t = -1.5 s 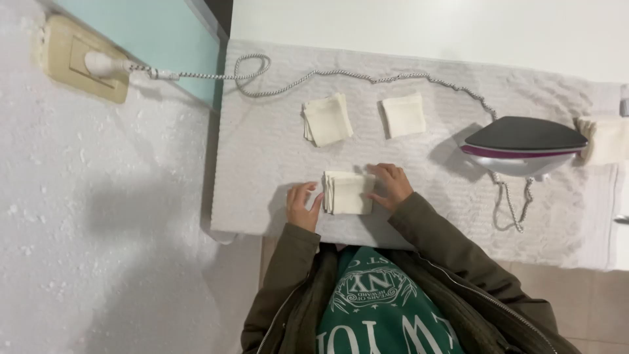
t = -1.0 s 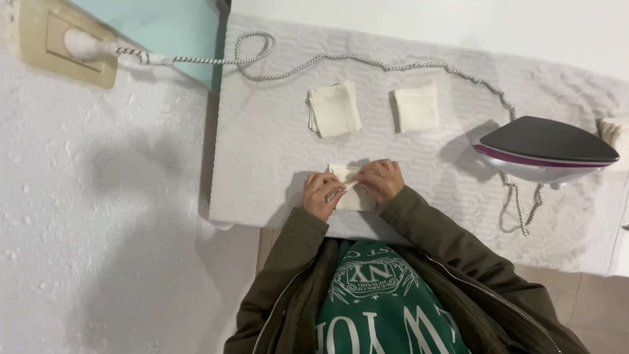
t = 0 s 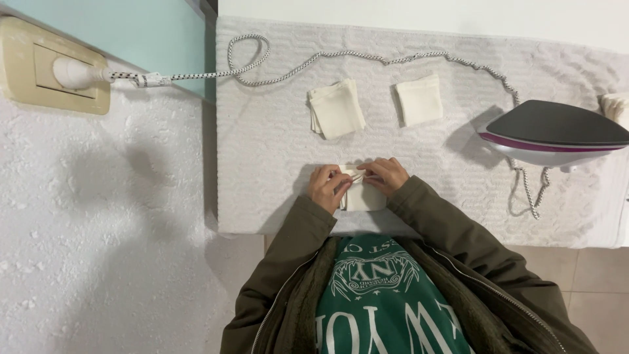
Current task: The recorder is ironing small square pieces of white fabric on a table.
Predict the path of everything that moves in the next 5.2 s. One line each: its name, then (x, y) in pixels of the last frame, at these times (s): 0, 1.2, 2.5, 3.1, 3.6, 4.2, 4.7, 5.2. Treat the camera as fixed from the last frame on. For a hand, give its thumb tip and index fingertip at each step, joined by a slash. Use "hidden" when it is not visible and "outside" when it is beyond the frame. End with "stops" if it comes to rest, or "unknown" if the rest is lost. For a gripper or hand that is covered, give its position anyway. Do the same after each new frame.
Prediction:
left hand: (348, 185)/(347, 180) (338, 180)/(335, 167) (339, 183)/(337, 172) (341, 191)/(340, 185) (339, 181)/(339, 169) (340, 181)/(338, 176) (337, 186)/(338, 176) (353, 190)/(339, 167)
right hand: (366, 181)/(359, 169) (363, 188)/(357, 181) (359, 191)/(349, 185) (361, 193)/(351, 186) (362, 197)/(354, 183) (362, 191)/(355, 183) (359, 190)/(349, 172) (358, 185)/(353, 172)

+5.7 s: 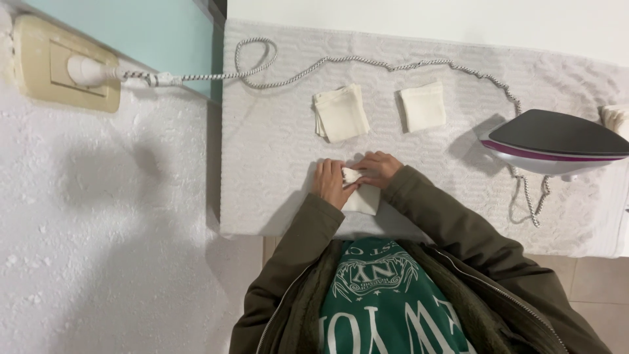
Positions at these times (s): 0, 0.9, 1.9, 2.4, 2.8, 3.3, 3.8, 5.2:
stack of white fabric squares: (360, 191) (282, 178) stops
stack of white fabric squares: (341, 113) (346, 118) (369, 169) (371, 172) (371, 172) (368, 167) (368, 167) (370, 176)
white fabric square: hidden hidden hidden (370, 166) (373, 164) (375, 167) (285, 184) (285, 182)
left hand: (357, 185)/(343, 167) (275, 171)/(253, 148) (350, 167)/(350, 153) (360, 167)/(358, 154) (359, 165)/(358, 159) (364, 173)/(360, 166) (267, 180)/(256, 169) (353, 163)/(344, 150)
right hand: (360, 179)/(353, 165) (349, 116)/(353, 89) (371, 162)/(370, 156) (372, 167)/(372, 157) (372, 170)/(372, 162) (374, 170)/(372, 153) (297, 173)/(297, 159) (375, 191)/(370, 184)

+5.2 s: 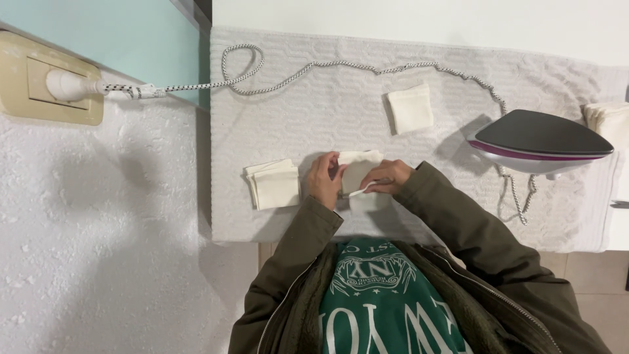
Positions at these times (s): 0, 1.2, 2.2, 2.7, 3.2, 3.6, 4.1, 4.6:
right hand: (369, 193)/(363, 187) (370, 184)/(365, 178) (372, 195)/(364, 179) (367, 186)/(361, 178) (368, 189)/(362, 180) (371, 192)/(363, 185) (370, 184)/(363, 173) (376, 200)/(367, 192)

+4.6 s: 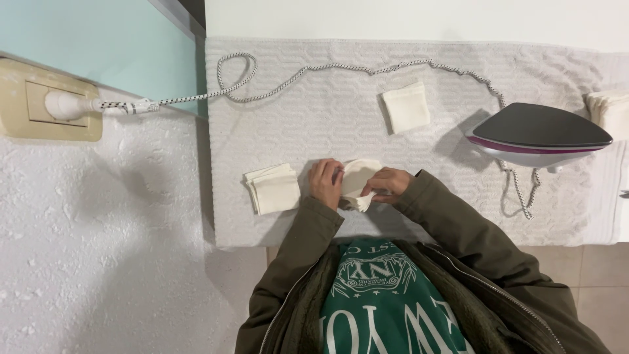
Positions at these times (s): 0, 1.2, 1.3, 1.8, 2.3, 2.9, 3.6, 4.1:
stack of white fabric squares: (360, 185) (361, 184) (361, 184) (342, 170) (257, 139) (261, 128) stops
white fabric square: (406, 108) (406, 108) (406, 108) (406, 108) (406, 108) (406, 108) (406, 108) (421, 113)
white and purple iron: (540, 135) (540, 135) (540, 135) (540, 135) (540, 135) (540, 135) (549, 140) (624, 151)
left hand: (342, 173)/(340, 167) (345, 175)/(342, 169) (346, 174)/(340, 163) (323, 188)/(310, 171) (310, 199)/(287, 174) (320, 200)/(301, 170) (403, 104)/(410, 84) (424, 125)/(421, 121)
right hand: (375, 201)/(366, 194) (367, 184)/(361, 173) (365, 180)/(359, 169) (347, 165)/(339, 154) (250, 133)/(243, 119) (411, 98)/(425, 93) (483, 167)/(505, 157) (540, 149)/(561, 134)

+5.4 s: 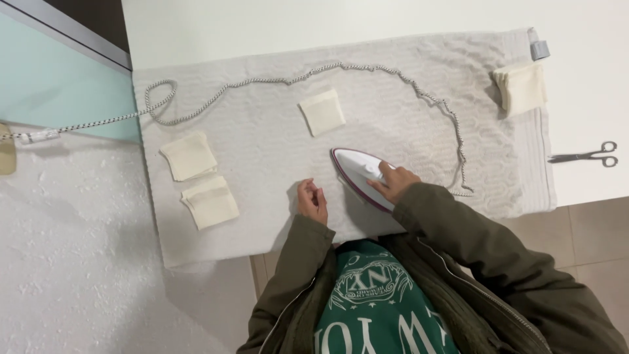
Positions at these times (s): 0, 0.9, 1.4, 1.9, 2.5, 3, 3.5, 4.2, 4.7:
white and purple iron: (368, 178) (368, 175) (369, 170) (371, 170) (365, 177) (359, 174) (356, 174) (354, 180) (355, 180)
left hand: (320, 190)/(312, 179) (345, 202)/(347, 184) (344, 201)/(345, 187) (343, 199)/(345, 185) (342, 198)/(343, 184) (316, 186)/(302, 166) stops
right hand: (370, 182)/(383, 173) (372, 182)/(387, 174) (373, 176)/(388, 167) (374, 171)/(388, 165) (368, 181)/(380, 172) (361, 177)/(375, 168) (357, 180)/(372, 173) (355, 186)/(370, 176) (357, 187)/(371, 181)

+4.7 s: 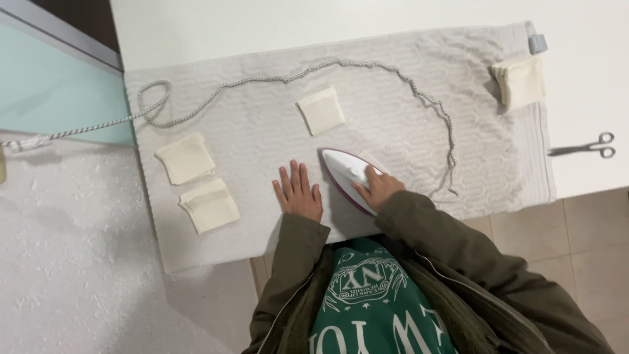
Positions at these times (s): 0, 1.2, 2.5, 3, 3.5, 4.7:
white fabric square: (361, 177) (361, 177) (361, 177) (361, 177) (352, 178) (282, 172)
white fabric square: (321, 111) (321, 111) (321, 111) (321, 111) (321, 111) (356, 155)
white and purple iron: (354, 178) (360, 183) (372, 167) (391, 164) (426, 151) (413, 148)
left hand: (316, 186)/(301, 164) (316, 184)/(300, 163) (316, 185)/(300, 164) (340, 184)/(331, 169) (335, 178)/(327, 170) (347, 157)/(336, 153)
right hand: (356, 185)/(369, 178) (361, 190)/(376, 181) (376, 169)/(389, 164) (393, 165)/(409, 160) (430, 149)/(447, 145) (416, 152)/(433, 147)

